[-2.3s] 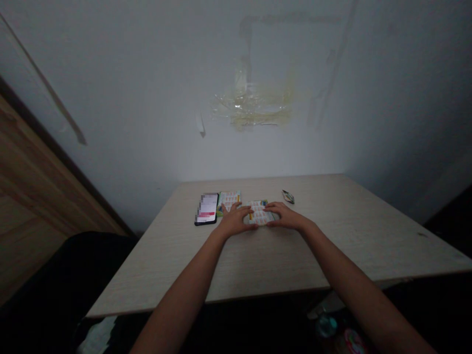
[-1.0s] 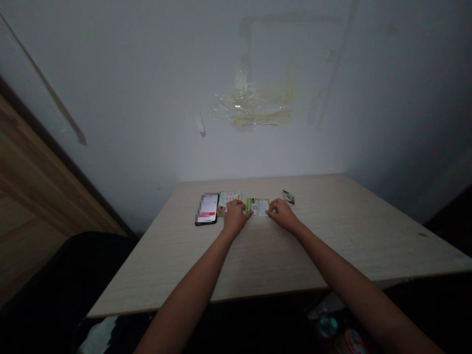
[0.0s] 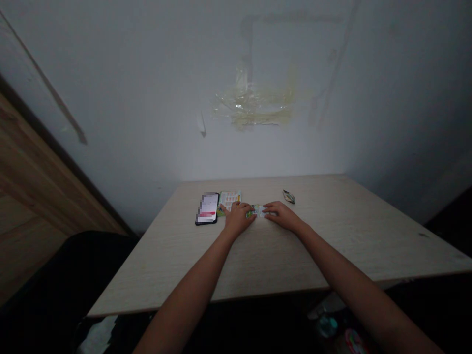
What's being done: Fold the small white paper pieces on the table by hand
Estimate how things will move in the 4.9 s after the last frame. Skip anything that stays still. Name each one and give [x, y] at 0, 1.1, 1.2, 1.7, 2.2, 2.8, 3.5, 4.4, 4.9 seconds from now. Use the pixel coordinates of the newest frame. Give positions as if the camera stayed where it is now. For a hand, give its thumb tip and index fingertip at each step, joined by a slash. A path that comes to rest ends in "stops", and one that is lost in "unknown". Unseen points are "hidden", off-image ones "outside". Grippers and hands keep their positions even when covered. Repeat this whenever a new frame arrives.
right hand: [266, 217]/[262, 212] [260, 211]/[263, 209] [260, 211]/[262, 208] [259, 211]/[261, 207] [264, 206]/[264, 207] [262, 207]/[263, 208] stops

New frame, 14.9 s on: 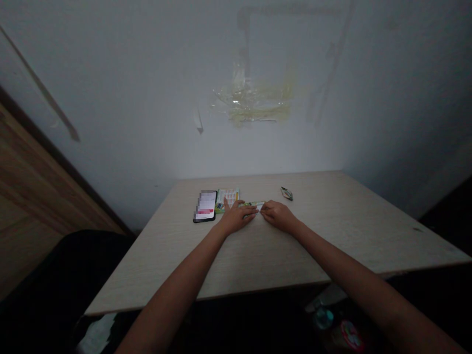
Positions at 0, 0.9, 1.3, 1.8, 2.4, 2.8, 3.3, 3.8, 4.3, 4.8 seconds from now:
right hand: [262, 214]/[261, 216] [261, 218]/[259, 219] [262, 217]/[259, 217] [263, 214]/[263, 215] [266, 206]/[268, 207] [267, 204]/[268, 205] [266, 206]/[265, 207] [264, 212]/[262, 214] [261, 216]/[260, 220] [262, 217]/[260, 219]

